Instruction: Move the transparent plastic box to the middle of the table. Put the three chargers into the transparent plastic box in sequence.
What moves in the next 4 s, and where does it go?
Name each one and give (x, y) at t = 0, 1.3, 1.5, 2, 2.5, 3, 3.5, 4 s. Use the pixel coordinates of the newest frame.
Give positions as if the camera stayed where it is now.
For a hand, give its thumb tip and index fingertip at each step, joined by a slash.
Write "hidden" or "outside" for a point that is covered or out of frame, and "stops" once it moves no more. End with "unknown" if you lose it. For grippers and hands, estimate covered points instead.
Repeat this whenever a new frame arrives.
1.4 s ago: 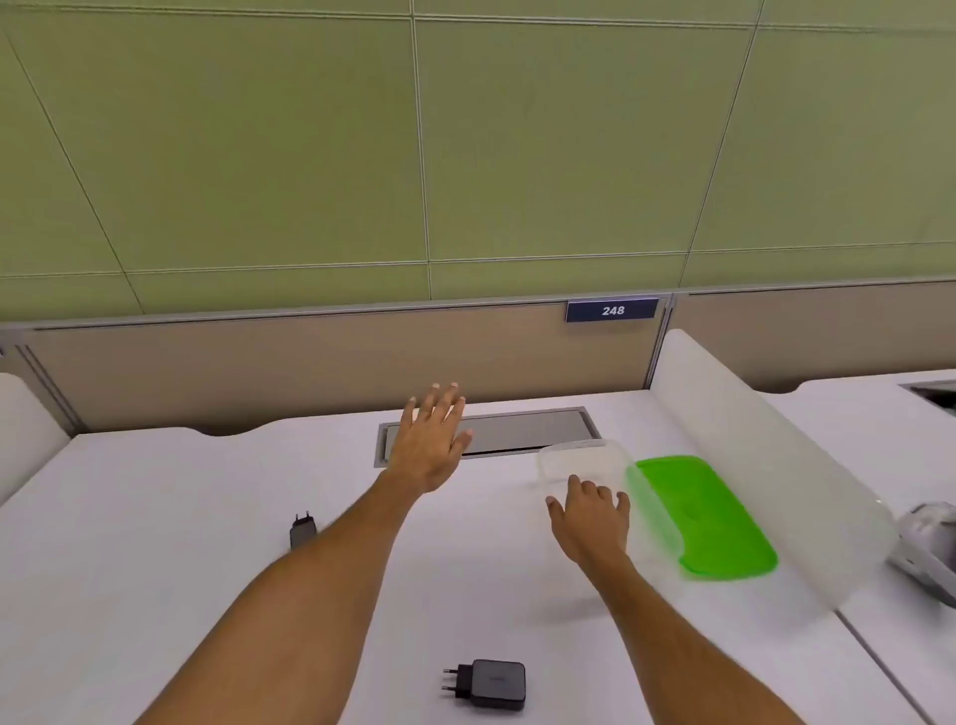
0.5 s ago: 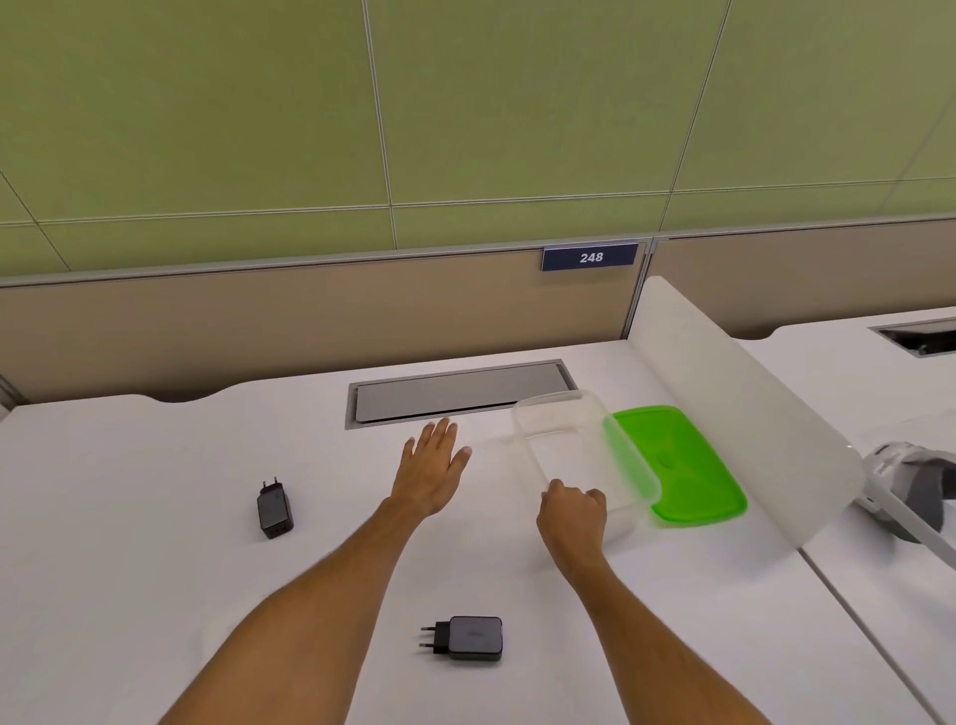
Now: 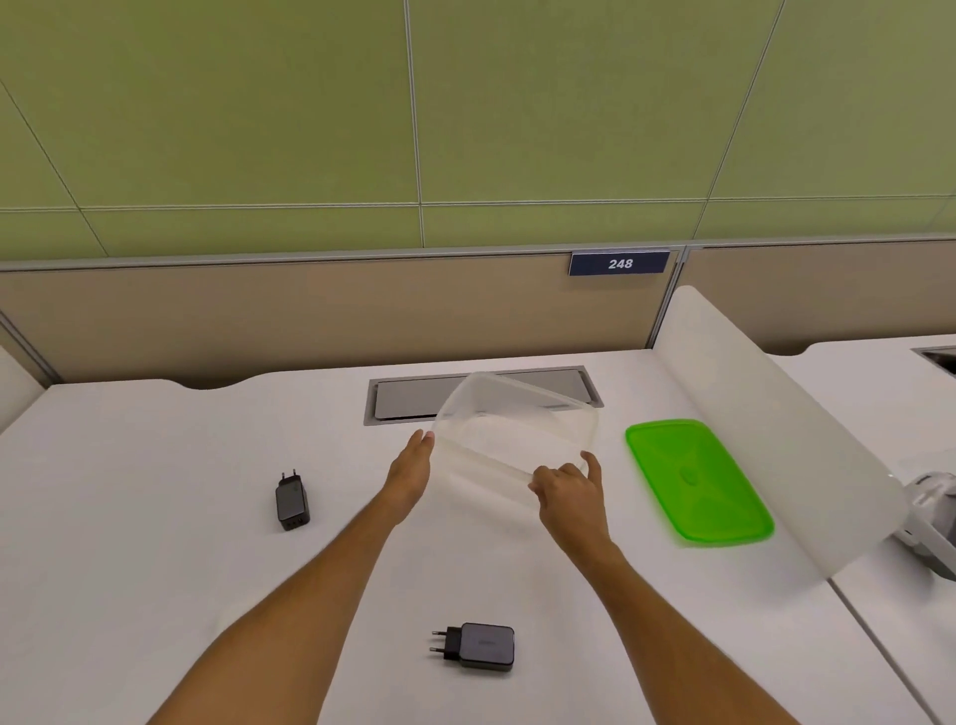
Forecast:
transparent plastic box: (515, 432) (467, 463) stops
wide dark gray charger: (480, 646) (480, 646) (480, 646) (480, 646) (463, 642) (451, 575) (434, 449) (425, 475)
left hand: (427, 434)/(422, 431) (392, 482)/(396, 480) (389, 502)/(382, 494) (393, 576)/(373, 541) stops
right hand: (549, 490)/(543, 496) (518, 497)/(518, 486) (505, 494)/(509, 472) (452, 568)/(449, 538) (460, 673)/(458, 617) (444, 594)/(453, 565) (423, 452)/(442, 442) (413, 474)/(430, 455)

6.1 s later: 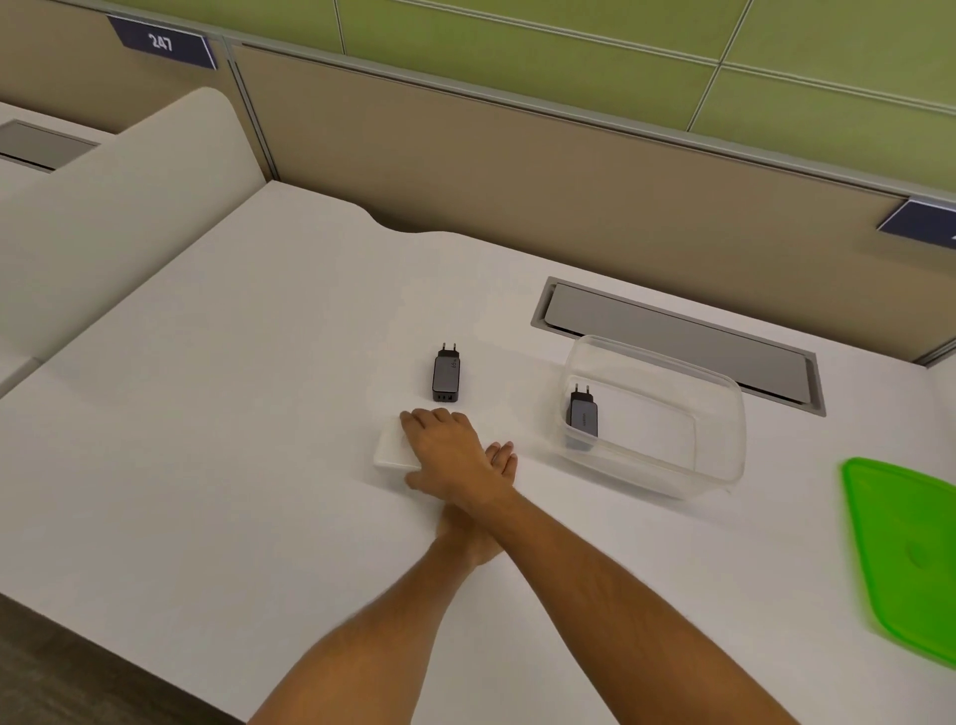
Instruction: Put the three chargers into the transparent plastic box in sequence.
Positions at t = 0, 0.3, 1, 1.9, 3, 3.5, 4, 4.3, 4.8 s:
white square charger: (403, 447) (475, 391) (657, 404) (660, 436) stops
slim dark gray charger: (445, 375) (445, 375) (445, 375) (445, 375) (445, 371) (443, 369) (445, 367) (471, 330) (604, 320)
right hand: (413, 470)/(412, 411) (478, 421)/(489, 359) (647, 431)/(681, 394) (650, 439)/(672, 414) (429, 386)/(454, 385) (425, 383)/(454, 385) (442, 383)/(461, 381) (478, 352)/(493, 344) (611, 347)/(627, 344)

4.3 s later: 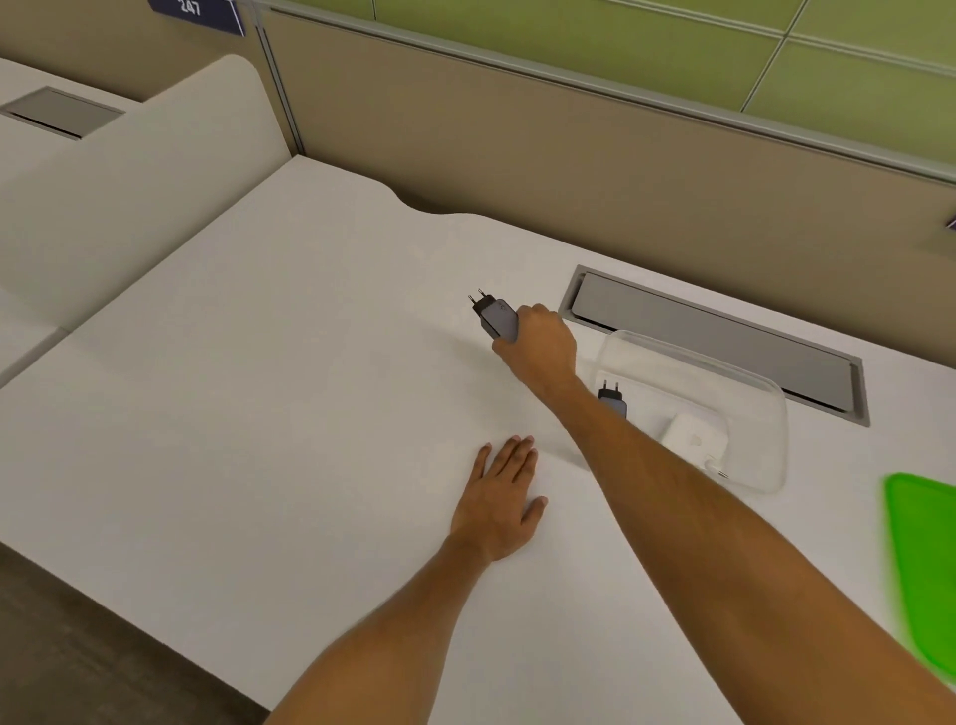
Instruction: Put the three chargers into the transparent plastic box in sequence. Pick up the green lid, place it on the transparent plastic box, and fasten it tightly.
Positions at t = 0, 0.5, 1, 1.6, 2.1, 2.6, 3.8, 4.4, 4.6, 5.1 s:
slim dark gray charger: (497, 318) (641, 314) (660, 361) (641, 391) (647, 411) stops
green plastic lid: (929, 568) (929, 568) (929, 568) (929, 568) (929, 568) (929, 568) outside outside outside outside
left hand: (543, 493)/(532, 445) (540, 494)/(531, 446) (540, 494)/(531, 446) (540, 494)/(530, 445) (540, 494)/(530, 445) (540, 495)/(530, 447) (543, 479)/(530, 432) (578, 436)/(566, 391) (604, 425)/(588, 379) (650, 386)/(636, 361)
right hand: (503, 343)/(520, 334) (646, 344)/(663, 341) (649, 384)/(671, 385) (645, 413)/(665, 409) (690, 395)/(701, 393) (830, 483)/(836, 472) (948, 686)/(941, 670) outside outside outside

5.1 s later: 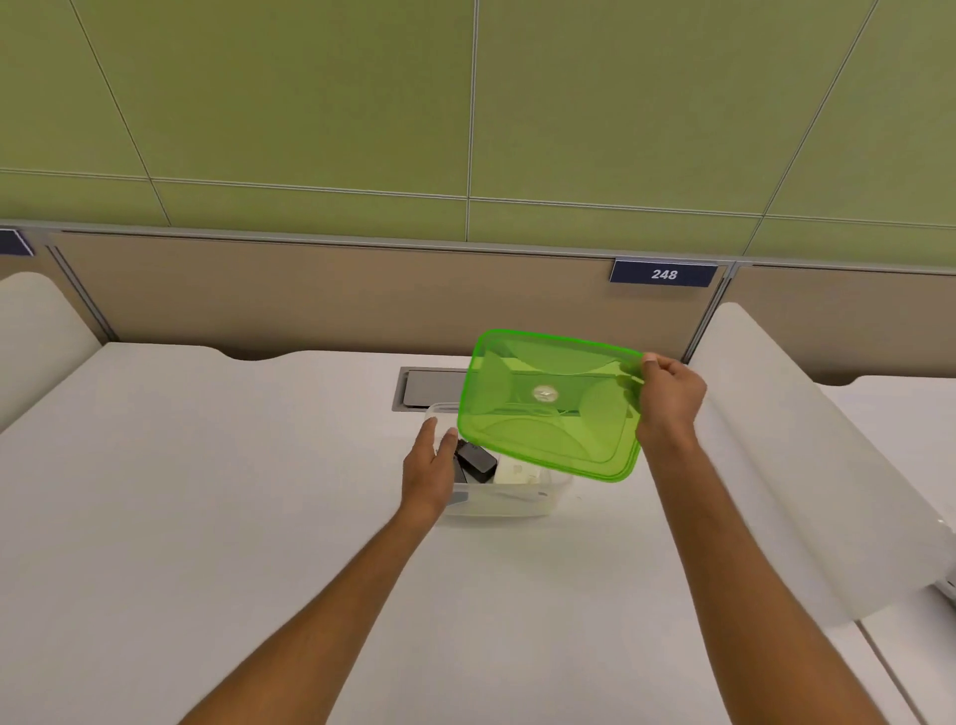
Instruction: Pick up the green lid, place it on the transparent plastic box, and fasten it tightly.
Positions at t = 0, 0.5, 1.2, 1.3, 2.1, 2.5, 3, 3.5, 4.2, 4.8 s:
green plastic lid: (551, 402) (500, 416) (500, 439) (499, 439) (496, 447) stops
left hand: (447, 433)/(438, 420) (418, 432)/(422, 417) (434, 442)/(418, 438) (433, 443)/(424, 438) (432, 451)/(436, 446) (435, 410)/(430, 405) (431, 393)/(431, 416) (432, 393)/(429, 415) (429, 430)/(415, 452) (415, 438)/(419, 464)
right hand: (643, 362)/(635, 359) (576, 371)/(572, 378) (552, 415)/(571, 405) (551, 416)/(568, 407) (546, 420)/(566, 423) (545, 420)/(566, 428) (544, 421)/(566, 428) (544, 419)/(564, 430) stops

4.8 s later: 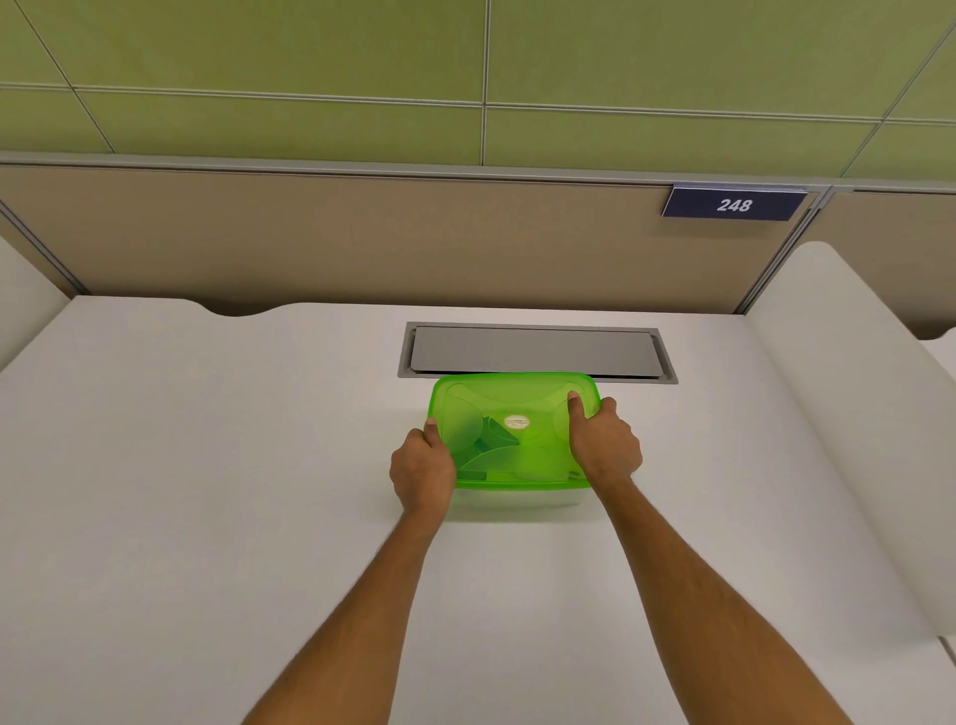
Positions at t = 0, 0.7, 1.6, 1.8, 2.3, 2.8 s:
left hand: (423, 422)/(429, 450) (425, 423)/(428, 440) (467, 398)/(443, 379) (494, 403)/(465, 372) (503, 409)/(467, 371) (505, 409)/(467, 371)
right hand: (578, 394)/(602, 416) (612, 406)/(609, 440) (591, 373)/(598, 390) (576, 359)/(583, 377) stops

